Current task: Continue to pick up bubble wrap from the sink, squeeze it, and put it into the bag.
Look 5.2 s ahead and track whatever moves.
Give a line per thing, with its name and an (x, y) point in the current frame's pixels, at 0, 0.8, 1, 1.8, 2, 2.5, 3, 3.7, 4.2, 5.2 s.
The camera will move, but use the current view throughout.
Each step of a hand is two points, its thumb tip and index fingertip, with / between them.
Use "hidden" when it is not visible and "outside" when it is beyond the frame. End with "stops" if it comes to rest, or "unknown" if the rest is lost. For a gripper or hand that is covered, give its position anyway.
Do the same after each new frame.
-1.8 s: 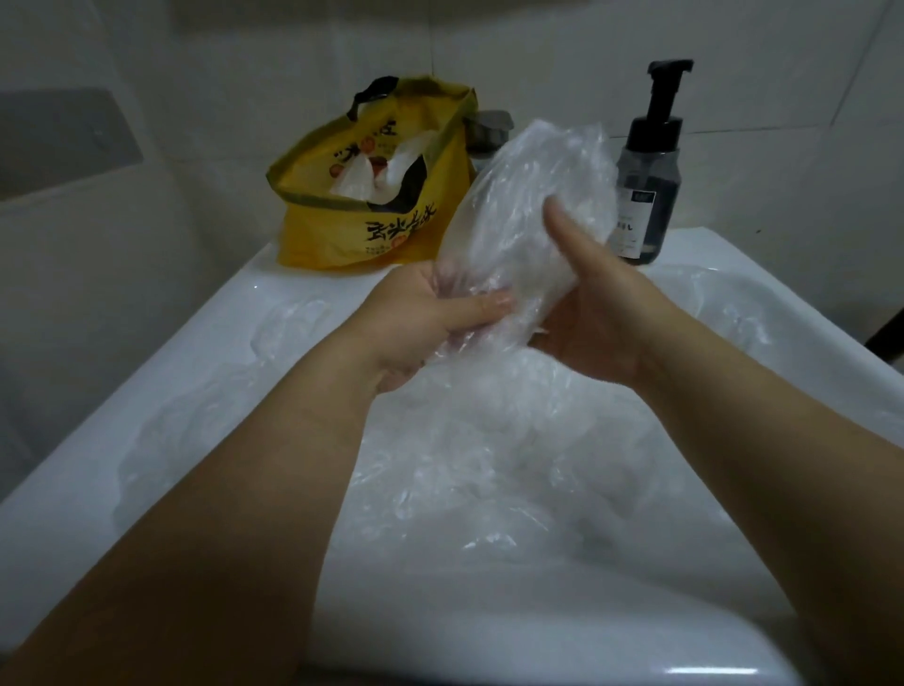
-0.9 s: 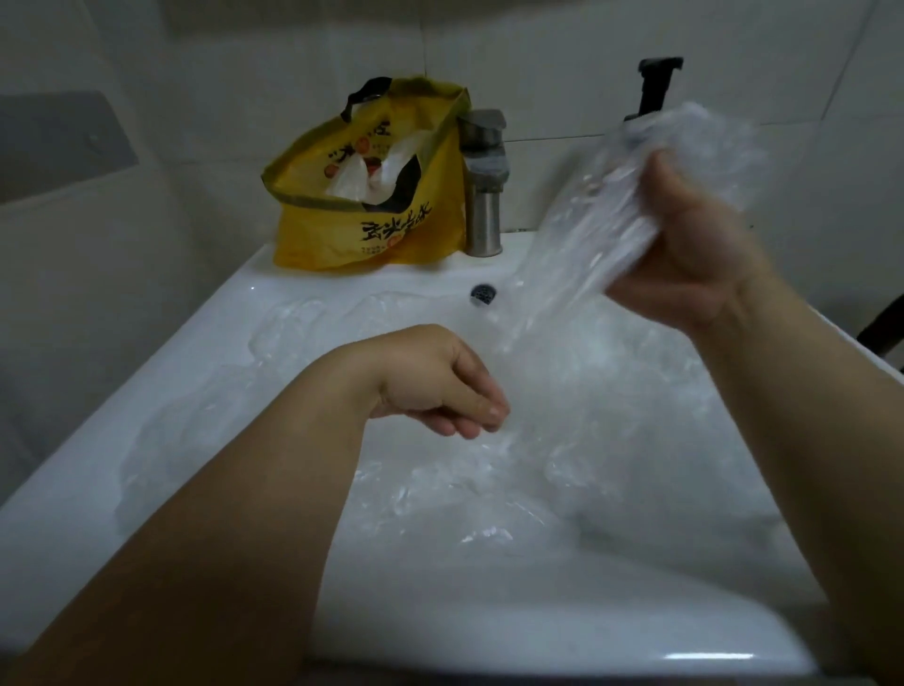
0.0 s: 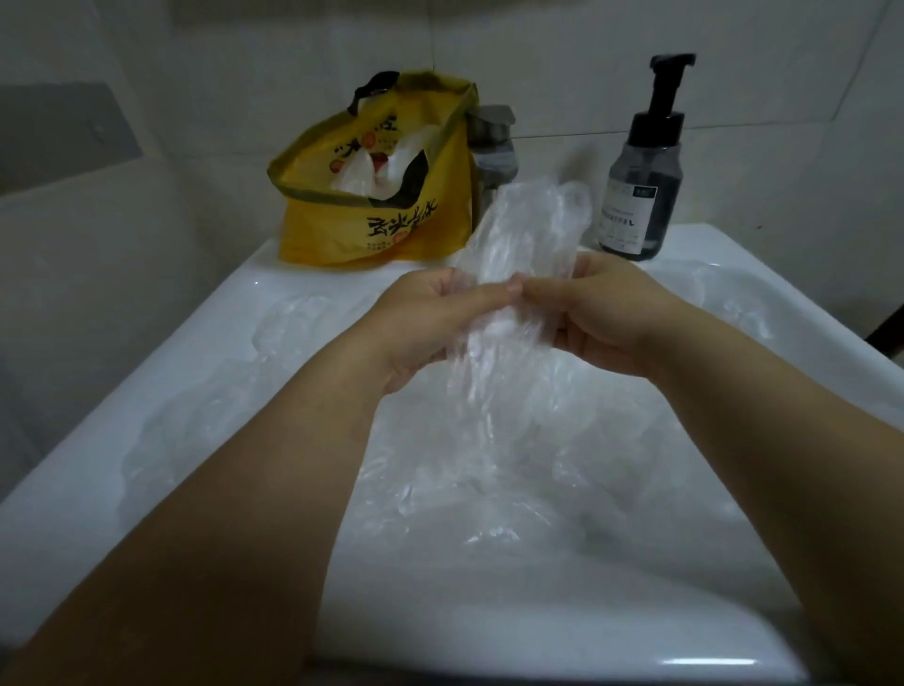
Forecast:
clear plastic wrap piece: (511, 290) (453, 282) (451, 275) (509, 280) (515, 285) (481, 278) (503, 273) (500, 304) (492, 280) (475, 275)
left hand: (522, 288)/(495, 309) (444, 282)/(455, 282) (451, 293)/(464, 295) (487, 326)/(520, 274) (497, 240)/(520, 270) (467, 259)/(469, 239) (477, 285)/(492, 271) (483, 262)/(475, 274) (474, 261)/(478, 244) (455, 222)/(475, 235)
right hand: (507, 277)/(492, 275) (507, 343)/(468, 209) (464, 344)/(447, 309) (509, 246)/(538, 236) (515, 248)/(557, 199) (485, 292)/(479, 293) (519, 278)/(499, 244) (513, 269)/(512, 286) (512, 280)/(499, 277) (491, 289)/(483, 287)

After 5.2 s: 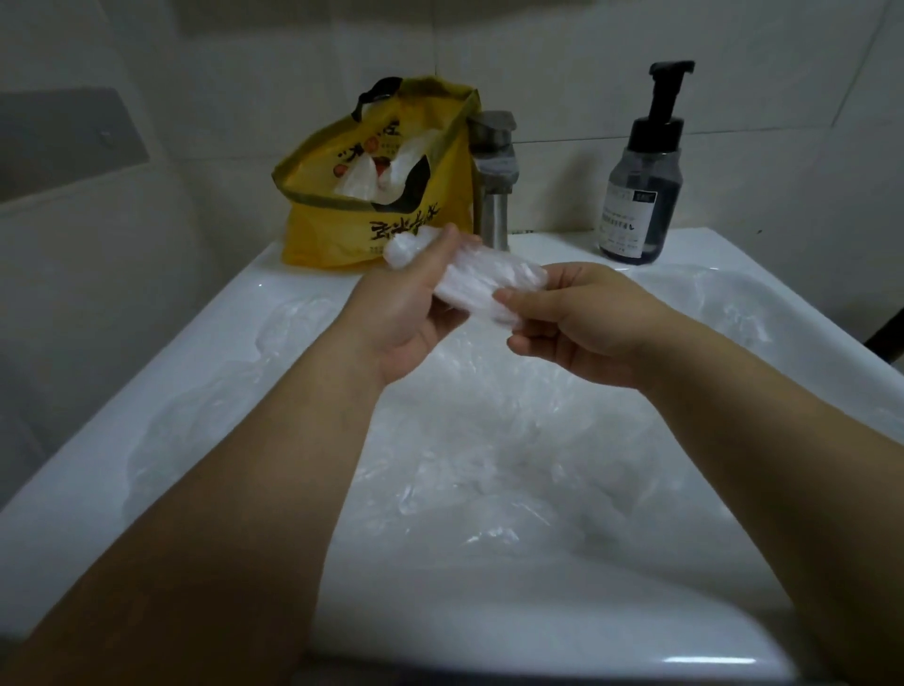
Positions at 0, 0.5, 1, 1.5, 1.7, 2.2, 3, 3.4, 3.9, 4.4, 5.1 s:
clear plastic wrap piece: (476, 279) (504, 282) (501, 287) (502, 290) (503, 289) (504, 268) (474, 260) (438, 266) (460, 289) (426, 217) hidden
left hand: (456, 227)/(476, 239) (469, 269)/(480, 266) (470, 266)/(479, 279) (468, 295)/(475, 281) (470, 291)/(479, 277) (473, 279)/(475, 265) (457, 231)/(454, 232) (496, 249)/(530, 275) (450, 241)/(435, 271) (391, 182)/(389, 194) (358, 138)/(357, 130)
right hand: (491, 293)/(484, 291) (537, 280)/(519, 264) (534, 273)/(530, 276) (535, 295)/(522, 284) (534, 285)/(522, 278) (531, 270)/(525, 252) (517, 292)/(508, 307) (479, 300)/(476, 326) (505, 313)/(502, 333) (464, 231)/(453, 225) (407, 147)/(406, 152)

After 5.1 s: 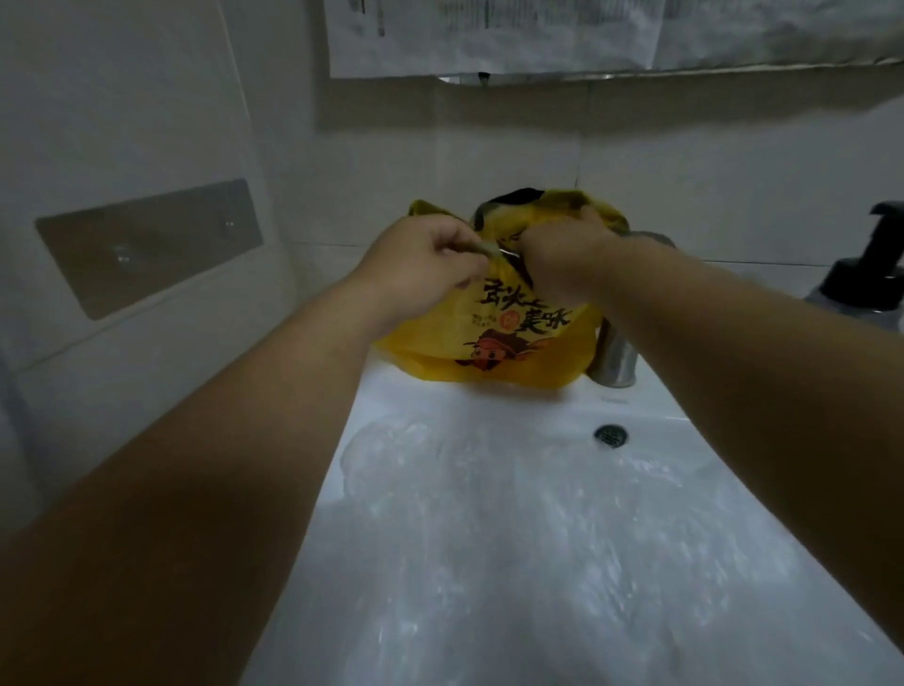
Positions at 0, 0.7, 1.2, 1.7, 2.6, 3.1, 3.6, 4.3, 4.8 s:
clear plastic wrap piece: hidden hidden hidden hidden hidden (506, 544) (579, 493) (599, 477) (604, 448)
left hand: (490, 260)/(494, 256) (501, 258)/(412, 196) (503, 336)/(438, 217) (504, 342)/(474, 259) (433, 578)/(429, 522) (496, 583)/(494, 515) (589, 475)/(579, 420) (568, 429)/(550, 421) (651, 482)/(592, 421)
right hand: (538, 265)/(540, 274) (507, 228)/(534, 228) (559, 212)/(562, 220) (607, 204)/(593, 176) (549, 642)/(549, 568) (565, 622)/(574, 532) (563, 532)/(561, 490) (711, 467)/(683, 475) (634, 486)/(615, 444)

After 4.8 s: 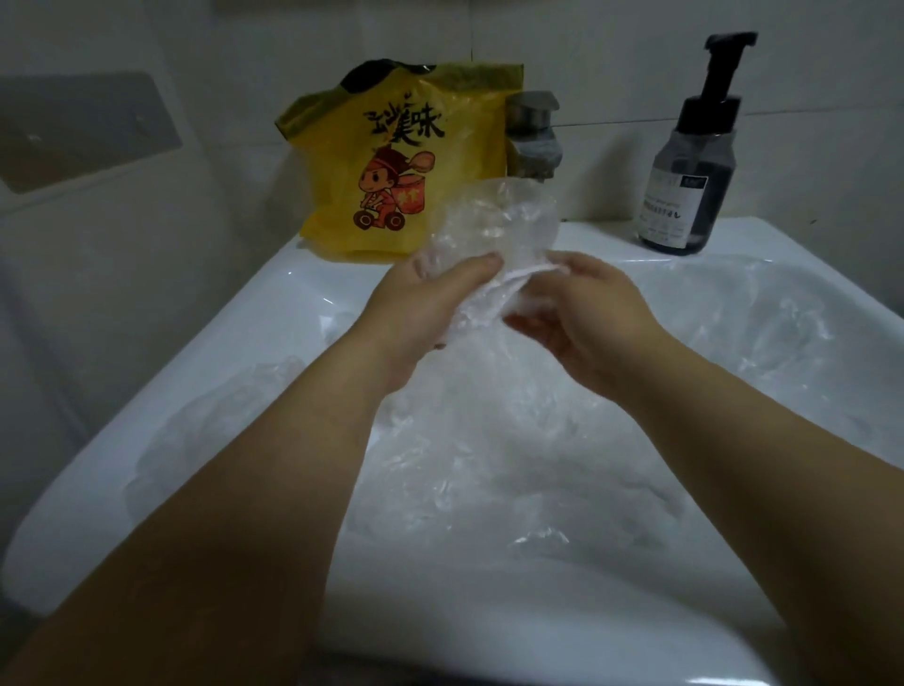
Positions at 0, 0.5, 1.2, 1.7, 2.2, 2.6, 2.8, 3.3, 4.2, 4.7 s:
clear plastic wrap piece: (490, 255) (496, 250) (495, 269) (495, 292) (530, 300) (509, 290) (485, 292) (494, 285) (496, 280) (503, 289)
left hand: (509, 248)/(485, 243) (489, 283)/(492, 271) (470, 249)/(491, 262) (546, 253)/(545, 267) (500, 324)/(511, 304) (445, 250)/(467, 255) (394, 232)/(426, 234) (456, 264)/(446, 262) (402, 196)/(407, 203) (436, 261)/(441, 240)
right hand: (517, 283)/(505, 259) (485, 282)/(482, 298) (529, 291)/(523, 286) (527, 256)/(499, 273) (581, 216)/(580, 244) (530, 269)/(550, 206) (508, 279)/(522, 218) (508, 296)/(548, 200) (551, 242)/(563, 243) (549, 285)/(552, 232)

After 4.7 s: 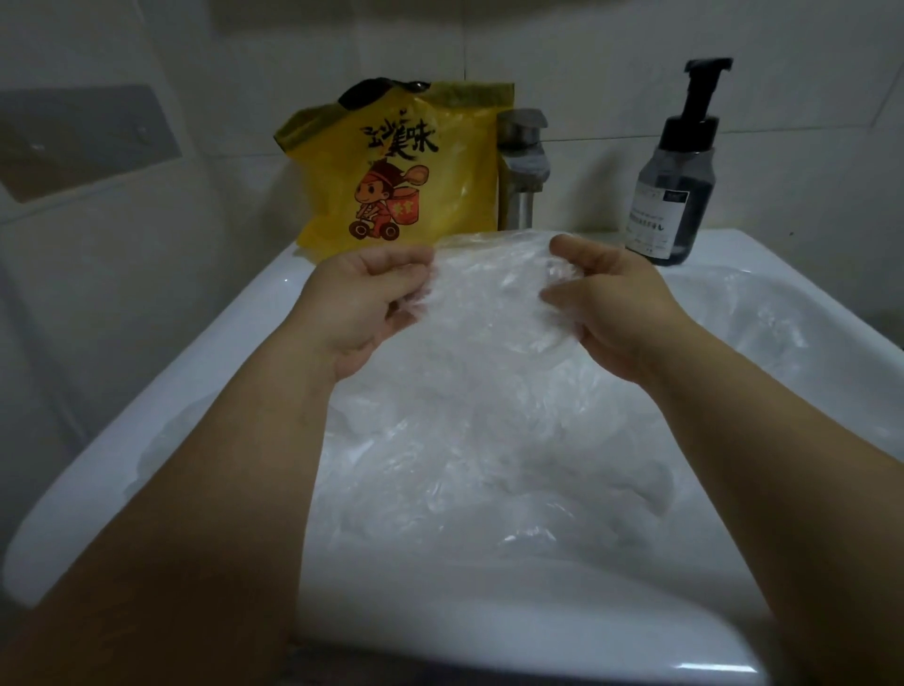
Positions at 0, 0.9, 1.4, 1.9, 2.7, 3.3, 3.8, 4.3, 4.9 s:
clear plastic wrap piece: (494, 297) (497, 296) (495, 235) (552, 210) (504, 349) (428, 269) (482, 273) (491, 273) (479, 280)
left hand: (430, 270)/(435, 250) (424, 237)/(380, 202) (485, 300)/(480, 287) (515, 341)/(524, 319) (512, 331)/(509, 325) (436, 284)/(425, 285) (476, 305)/(490, 270) (486, 306)/(499, 272) (460, 267)/(475, 262)
right hand: (538, 294)/(541, 243) (533, 257)/(552, 221) (522, 228)/(495, 257) (454, 291)/(432, 315) (484, 274)/(450, 304) (505, 326)/(483, 205) (485, 254)/(481, 278) (502, 261)/(504, 253) (490, 285)/(474, 270)

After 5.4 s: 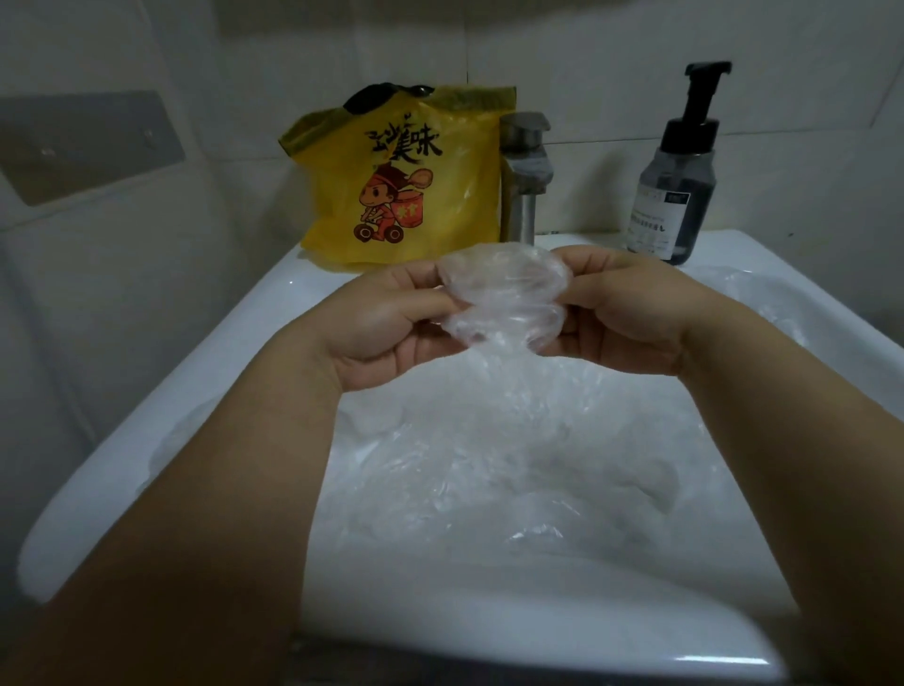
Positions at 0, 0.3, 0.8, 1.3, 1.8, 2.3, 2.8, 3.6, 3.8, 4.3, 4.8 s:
clear plastic wrap piece: (503, 296) (508, 296) (499, 299) (494, 285) (493, 279) (443, 259) (496, 298) (493, 290) (474, 268) (448, 279) (432, 187)
left hand: (472, 305)/(497, 276) (466, 289)/(475, 293) (489, 313)/(493, 284) (477, 281)/(477, 271) (466, 265)/(460, 265) (483, 237)/(529, 254) (472, 292)/(473, 298) (467, 284)/(472, 275) (458, 249)/(454, 226) (471, 226)/(500, 273) (393, 161)/(416, 171)
right hand: (522, 292)/(501, 280) (537, 288)/(525, 284) (509, 321)/(500, 278) (515, 280)/(503, 264) (517, 282)/(510, 294) (471, 283)/(458, 310) (512, 287)/(506, 299) (515, 290)/(508, 286) (507, 291)/(496, 298) (476, 296)/(472, 315) (465, 197)/(462, 215)

